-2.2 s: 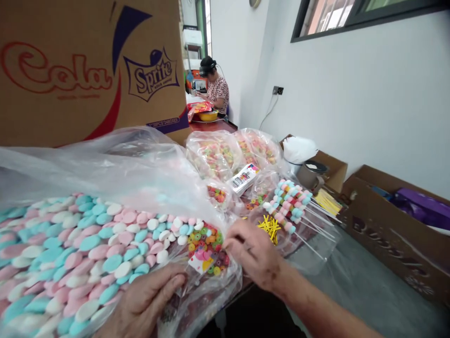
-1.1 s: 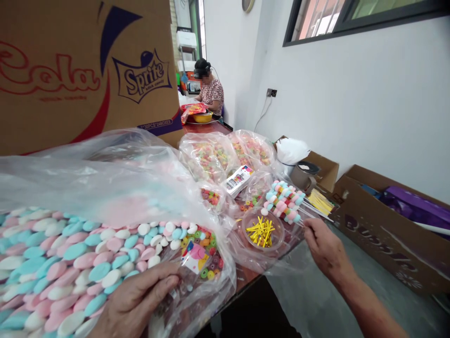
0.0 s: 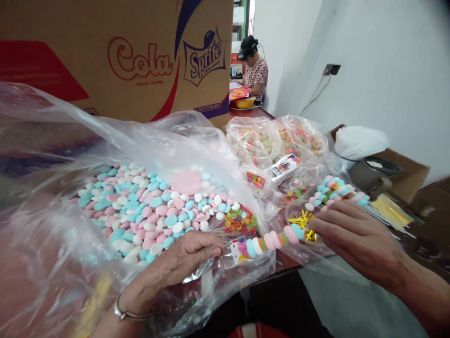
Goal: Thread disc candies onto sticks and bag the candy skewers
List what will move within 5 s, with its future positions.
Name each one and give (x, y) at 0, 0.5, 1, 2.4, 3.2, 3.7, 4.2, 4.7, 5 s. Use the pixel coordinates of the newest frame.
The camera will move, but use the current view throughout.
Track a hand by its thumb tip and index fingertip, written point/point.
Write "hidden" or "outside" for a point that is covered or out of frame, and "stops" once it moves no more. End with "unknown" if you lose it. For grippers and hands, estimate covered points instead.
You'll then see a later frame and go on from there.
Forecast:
pastel candy skewer: (273, 241) (274, 227) (269, 229) (248, 234) (224, 264) (217, 255) (210, 280) (205, 271) (202, 271)
clear printed candy sleeve: (222, 256) (218, 251) (214, 252) (206, 254) (203, 267) (200, 275) (209, 283) (206, 274) (204, 273)
left hand: (223, 250)/(221, 268) (218, 246)/(212, 261) (215, 248)/(219, 256) (208, 245)/(209, 257) unknown
right hand: (320, 234)/(304, 229) (314, 222)/(305, 221) (314, 220)/(306, 223) (286, 223)/(281, 227) (250, 238)/(249, 245) (249, 226)/(248, 234) (227, 243)/(230, 249) (221, 231)/(207, 219) (212, 243)/(218, 214)

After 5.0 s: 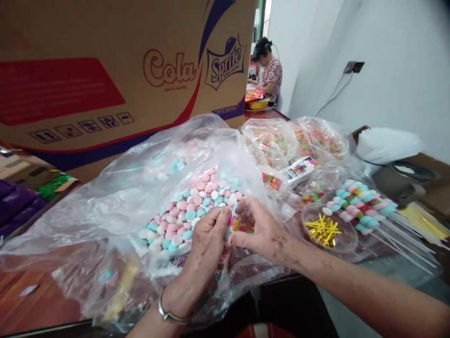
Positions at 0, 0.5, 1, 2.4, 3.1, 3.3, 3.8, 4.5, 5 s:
pastel candy skewer: (224, 260) (226, 252) (228, 271) (230, 244) (221, 243) (220, 244) (226, 249) (226, 260) (227, 259)
clear printed candy sleeve: (224, 263) (226, 255) (228, 273) (230, 245) (221, 245) (220, 245) (225, 251) (226, 262) (226, 262)
gold twist tie: hidden hidden hidden hidden hidden hidden (309, 203) (234, 224) (236, 224)
left hand: (232, 211)/(230, 227) (236, 224)/(235, 234) (243, 240)/(250, 256) (243, 226)/(237, 241) (235, 217)/(229, 228) (234, 217)/(228, 228) (239, 223)/(233, 232) stops
right hand: (231, 236)/(236, 211) (238, 233)/(236, 224) (244, 233)/(251, 246) (328, 216)/(315, 218) (332, 212)/(322, 212) (338, 210)/(334, 211) (318, 209)/(314, 215) (247, 232)/(242, 240) (244, 233)/(239, 233)

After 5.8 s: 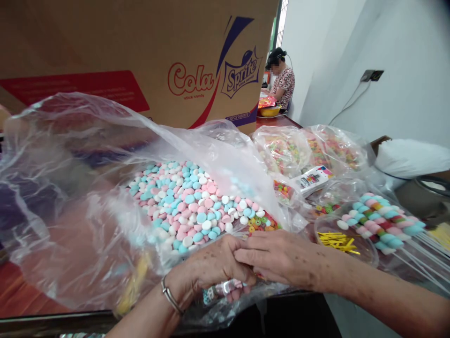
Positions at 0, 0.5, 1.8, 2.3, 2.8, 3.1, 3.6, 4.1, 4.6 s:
pastel candy skewer: (224, 288) (227, 295) (208, 253) hidden hidden hidden hidden hidden hidden
clear printed candy sleeve: (223, 289) (225, 295) (209, 257) hidden hidden hidden hidden hidden hidden
clear printed candy sleeve: hidden hidden hidden (209, 259) (209, 259) (209, 259) (209, 259) (215, 251) (213, 255)
left hand: (252, 287)/(259, 289) (258, 297)/(264, 294) (209, 254)/(208, 245) unknown
right hand: (253, 271)/(248, 274) (257, 280)/(261, 282) (210, 270)/(220, 277) (238, 281)/(240, 291) (273, 277)/(276, 293) (278, 276)/(281, 291) (278, 269)/(279, 284) (276, 271)/(277, 285) (270, 271)/(272, 285)

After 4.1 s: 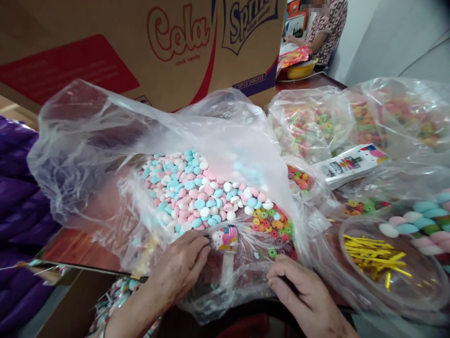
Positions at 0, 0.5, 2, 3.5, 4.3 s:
clear printed candy sleeve: (214, 239) (214, 242) (241, 253) (240, 228) (211, 232)
left hand: (206, 247)/(211, 249) (207, 243)/(206, 251) (234, 257)/(232, 259) (235, 227)/(236, 230) (210, 228)/(218, 238)
right hand: (274, 279)/(274, 294) (267, 276)/(268, 290) (253, 254)/(250, 260) outside (337, 250)/(316, 239)

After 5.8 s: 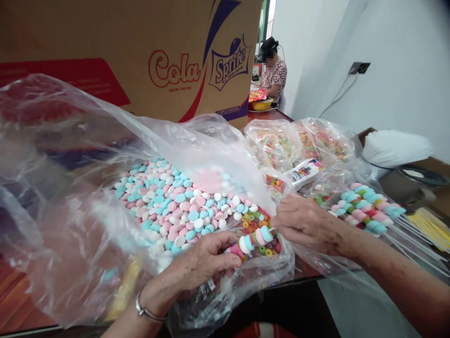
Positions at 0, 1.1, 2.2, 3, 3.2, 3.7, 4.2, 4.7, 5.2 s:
pastel candy skewer: (250, 243) (268, 282) (251, 255) (239, 277) (241, 265) (225, 254) (228, 252) (234, 238) (220, 261)
clear printed candy sleeve: (217, 268) (257, 309) (224, 275) (226, 306) (227, 290) (223, 260) (226, 258) (233, 242) (218, 264)
left hand: (246, 261)/(244, 259) (283, 331)/(271, 296) (250, 282)/(245, 266) (264, 288)/(263, 263) (259, 297)/(258, 275) (249, 231)/(250, 233) (244, 206)/(244, 224) (241, 207)/(237, 220) (242, 230)/(250, 248)
right hand: (275, 228)/(280, 238) (285, 244)/(290, 258) (279, 233)/(289, 244) (259, 246)/(267, 257) (264, 235)/(273, 245) (244, 214)/(238, 207) (246, 209)/(226, 199) (239, 212)/(242, 214) (247, 229)/(242, 236)

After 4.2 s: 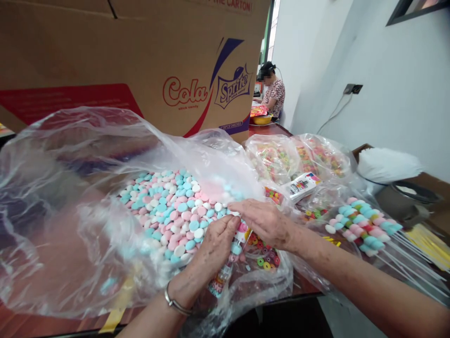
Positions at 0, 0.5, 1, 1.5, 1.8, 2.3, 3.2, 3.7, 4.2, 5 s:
pastel candy skewer: (228, 262) (233, 249) (220, 270) (222, 263) (223, 274) (227, 268) (233, 260) (251, 269) (239, 268) (226, 276)
clear printed candy sleeve: (225, 268) (232, 252) (218, 273) (219, 268) (222, 275) (249, 237) (233, 262) (250, 272) (238, 271) (225, 277)
gold twist tie: hidden hidden hidden hidden hidden hidden hidden (266, 243) (249, 233) hidden
left hand: (243, 217)/(244, 235) (241, 217)/(237, 230) (241, 240)/(248, 259) (250, 231)/(244, 249) (252, 254)/(249, 266) (254, 239)/(257, 244) (248, 237)/(245, 245) (263, 240)/(263, 251) (251, 234)/(247, 240) (252, 265)/(261, 264)
right hand: (245, 220)/(227, 209) (239, 222)/(242, 225) (246, 240)/(241, 246) (257, 231)/(248, 219) (255, 254)/(250, 246) (291, 217)/(288, 219) (342, 231)/(337, 235) (277, 234)/(273, 241) (256, 239)/(256, 250) (250, 254)/(251, 254)

